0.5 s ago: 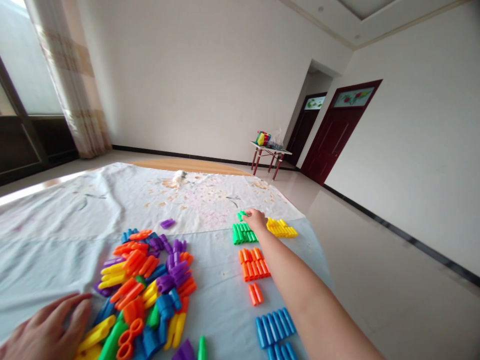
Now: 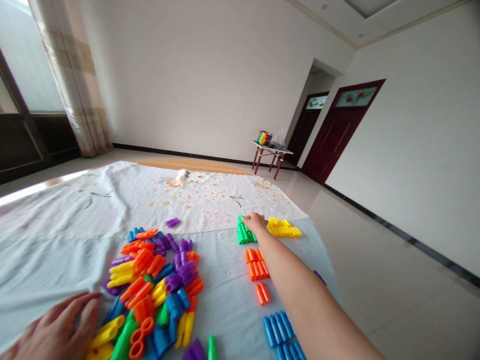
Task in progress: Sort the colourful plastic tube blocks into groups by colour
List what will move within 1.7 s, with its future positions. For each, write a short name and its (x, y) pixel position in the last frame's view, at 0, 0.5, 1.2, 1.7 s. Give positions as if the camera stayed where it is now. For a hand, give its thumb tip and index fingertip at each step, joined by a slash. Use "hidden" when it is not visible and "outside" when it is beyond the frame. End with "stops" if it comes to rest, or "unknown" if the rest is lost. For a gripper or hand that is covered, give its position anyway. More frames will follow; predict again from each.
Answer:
green single tube block: (212, 348) (212, 348) (208, 337) hidden
purple double tube block: (195, 352) (195, 352) (195, 352) (200, 337)
right hand: (245, 219)/(246, 219) (229, 252)/(225, 248) (206, 353)/(203, 337) outside/(186, 335)

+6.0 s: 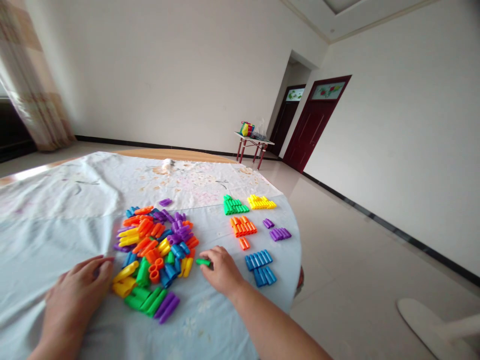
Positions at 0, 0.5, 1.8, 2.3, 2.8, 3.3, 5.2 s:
green single tube block: (203, 262) (204, 265) (223, 232) (243, 207) (235, 204) hidden hidden
blue double tube block: (167, 275) (167, 275) (167, 275) (167, 275) (167, 275) (167, 275) (204, 256)
right hand: (204, 267)/(199, 258) (205, 270)/(199, 262) (226, 238)/(222, 229) (244, 211)/(245, 209) (236, 208)/(235, 209) (236, 203)/(233, 206) (209, 262)/(209, 250)

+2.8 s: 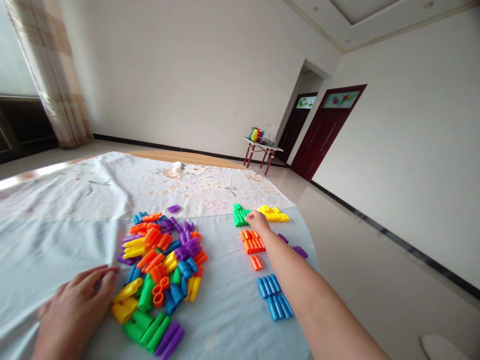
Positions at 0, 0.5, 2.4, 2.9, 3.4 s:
blue double tube block: (173, 298) (173, 298) (213, 275) stops
right hand: (247, 219)/(246, 220) (248, 214)/(245, 217) (220, 283)/(220, 268) (215, 289)/(216, 268) (216, 290)/(218, 266)

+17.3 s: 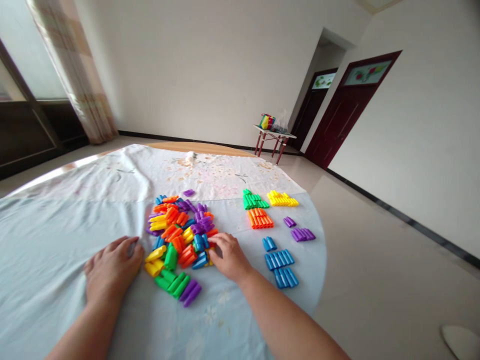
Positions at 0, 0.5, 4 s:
blue double tube block: (200, 242) (198, 246) (281, 241)
right hand: (211, 252)/(206, 242) (198, 259)/(197, 240) (221, 274)/(215, 273)

